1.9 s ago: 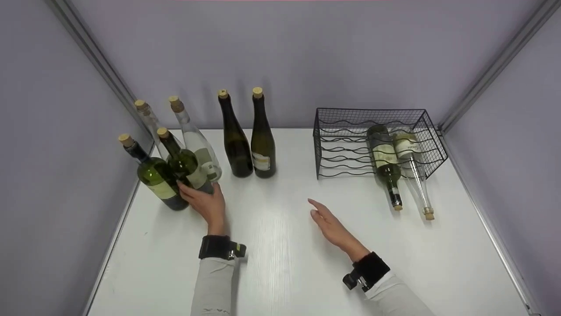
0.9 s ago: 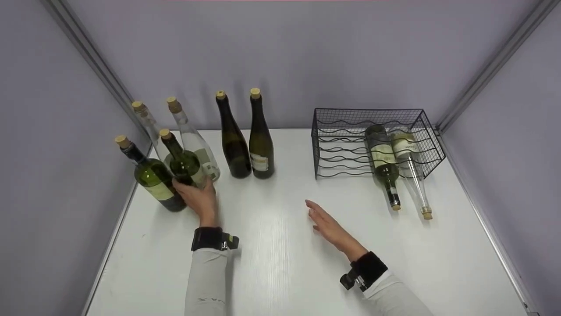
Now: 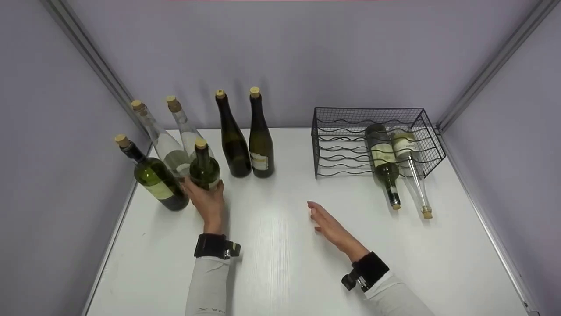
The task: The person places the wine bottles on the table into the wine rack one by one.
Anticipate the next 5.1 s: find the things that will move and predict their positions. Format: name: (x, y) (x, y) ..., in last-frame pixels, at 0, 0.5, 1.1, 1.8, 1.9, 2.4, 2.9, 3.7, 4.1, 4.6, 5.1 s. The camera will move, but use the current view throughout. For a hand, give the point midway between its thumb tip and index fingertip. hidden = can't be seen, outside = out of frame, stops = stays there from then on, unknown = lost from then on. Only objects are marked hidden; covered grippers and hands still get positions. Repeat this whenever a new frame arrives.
green wine bottle with bare neck: (204, 170) (232, 176) (250, 191) (256, 195) (257, 195) (266, 200) (275, 202) (292, 202) (304, 193) (321, 191) (336, 192)
left hand: (203, 176) (225, 180) (248, 188) (253, 194) (253, 193) (265, 199) (273, 200) (282, 202) stops
right hand: (309, 206) (310, 203) (313, 203) (312, 210) (313, 211) (303, 223) (303, 225) (320, 226) (331, 221) (348, 220) (362, 219)

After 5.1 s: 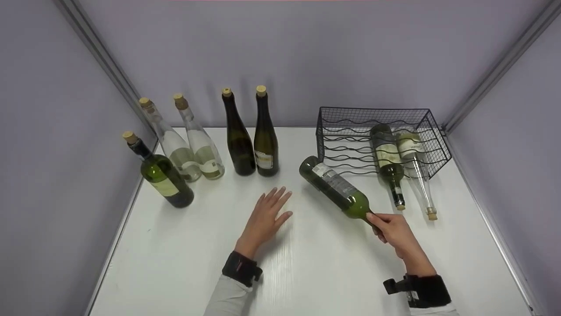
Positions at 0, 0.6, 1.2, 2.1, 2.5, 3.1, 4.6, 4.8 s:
green wine bottle with bare neck: (340, 191) (361, 199) (374, 194) (374, 182) (367, 173) (365, 162) (361, 158) (361, 158)
right hand: (366, 219) (389, 225) (397, 224) (385, 212) (375, 203) (370, 192) (362, 187) (364, 188)

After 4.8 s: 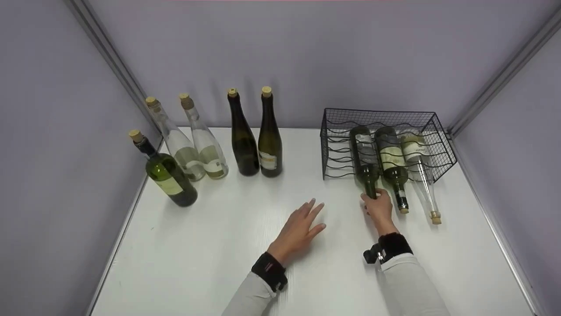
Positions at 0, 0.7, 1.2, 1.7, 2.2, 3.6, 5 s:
left hand: (322, 214) (329, 213) (339, 214) (346, 219) unknown

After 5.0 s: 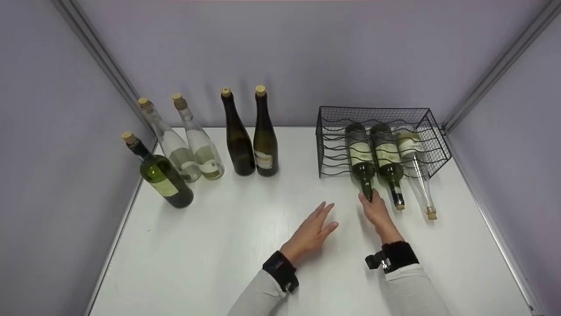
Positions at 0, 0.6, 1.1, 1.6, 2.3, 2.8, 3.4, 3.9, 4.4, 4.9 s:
left hand: (334, 213) (310, 210) (285, 203) (264, 198) (240, 197) (189, 202) (170, 198) (166, 187) (164, 178) (165, 178)
right hand: (367, 191) (359, 201) (355, 205) (340, 203) (313, 209) (297, 211) (292, 209) (292, 209) unknown

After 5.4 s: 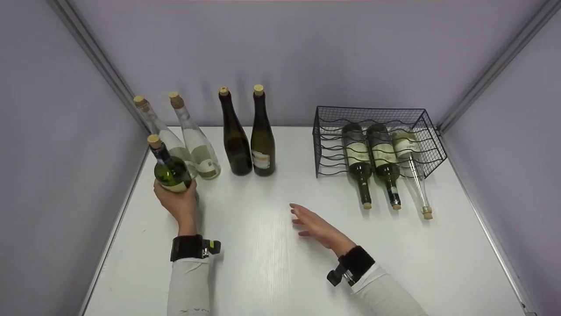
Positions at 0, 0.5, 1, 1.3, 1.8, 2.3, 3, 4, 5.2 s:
green wine bottle with black neck foil: (173, 174) (209, 178) (239, 187) (252, 195) (263, 205) (268, 209) (276, 211) (306, 204) (352, 201)
left hand: (175, 176) (205, 181) (234, 183) (247, 190) (257, 199) (261, 203) (271, 208) (270, 200) unknown

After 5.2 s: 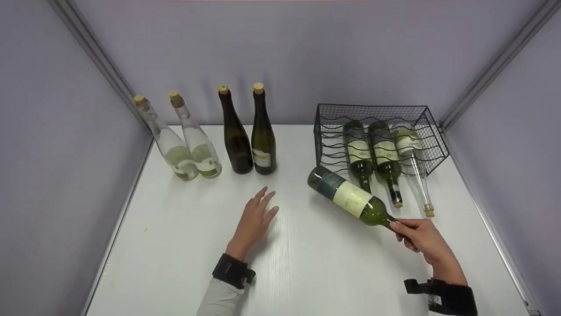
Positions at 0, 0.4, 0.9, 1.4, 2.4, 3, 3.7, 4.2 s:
green wine bottle with black neck foil: (353, 199) (362, 197) (360, 191) (351, 180) (337, 164) (336, 159) stops
right hand: (389, 226) (397, 223) (389, 218) (369, 212) (343, 195) (341, 187) (332, 188) (331, 195)

